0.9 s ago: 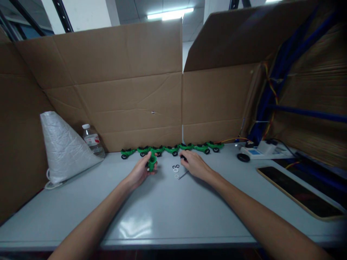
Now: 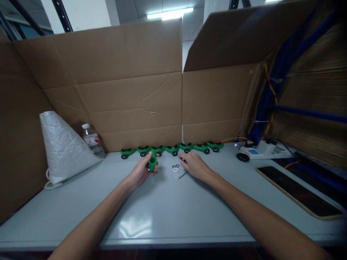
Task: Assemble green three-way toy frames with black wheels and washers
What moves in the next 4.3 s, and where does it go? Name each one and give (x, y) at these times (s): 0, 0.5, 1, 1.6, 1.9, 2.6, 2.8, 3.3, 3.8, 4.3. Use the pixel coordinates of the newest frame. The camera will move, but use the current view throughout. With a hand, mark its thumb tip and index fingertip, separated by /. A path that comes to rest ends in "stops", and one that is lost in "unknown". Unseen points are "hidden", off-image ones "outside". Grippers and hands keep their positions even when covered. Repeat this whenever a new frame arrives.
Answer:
right hand: (183, 161)/(179, 161) (183, 161)/(181, 163) (183, 162)/(179, 161) (183, 162)/(180, 165) (183, 163)/(181, 166) (182, 163)/(180, 165) (182, 163)/(180, 164) (182, 164)/(180, 165) (181, 165)/(177, 164) (179, 167)/(171, 168)

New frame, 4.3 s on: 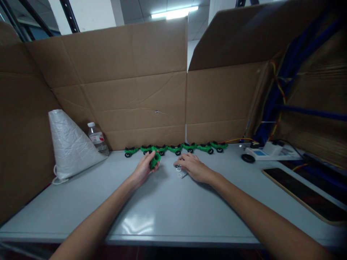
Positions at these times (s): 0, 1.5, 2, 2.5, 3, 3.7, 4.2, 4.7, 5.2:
right hand: (182, 166)/(174, 167) (183, 163)/(183, 166) (183, 161)/(183, 164) (183, 160)/(184, 164) (182, 160)/(183, 164) (182, 162)/(182, 163) (180, 161)/(182, 163) (180, 159)/(182, 163) (180, 161)/(179, 162)

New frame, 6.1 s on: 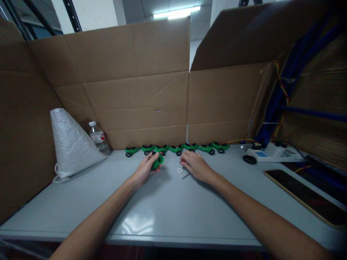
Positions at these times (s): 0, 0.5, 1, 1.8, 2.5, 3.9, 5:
right hand: (182, 163)/(183, 164) (182, 158)/(182, 159) (181, 159)/(181, 158) (180, 159)/(184, 162) (183, 158)/(178, 157) stops

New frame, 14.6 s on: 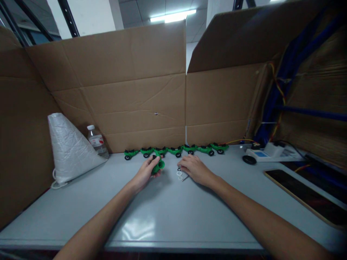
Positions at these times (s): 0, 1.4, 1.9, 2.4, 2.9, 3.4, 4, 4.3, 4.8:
white washer: (179, 173) hidden (177, 166) (172, 167) (171, 166) stops
left hand: (160, 157)/(162, 159) (160, 157)/(162, 157) (161, 158)/(162, 156) (164, 163)/(164, 163) (167, 167)/(168, 168) stops
right hand: (181, 168)/(179, 168) (178, 175)/(179, 175) (178, 164)/(180, 165) (173, 166)/(173, 167) (172, 166)/(174, 167) (172, 169)/(174, 170) (171, 170)/(173, 172) (172, 172)/(173, 173) (173, 168)/(175, 169)

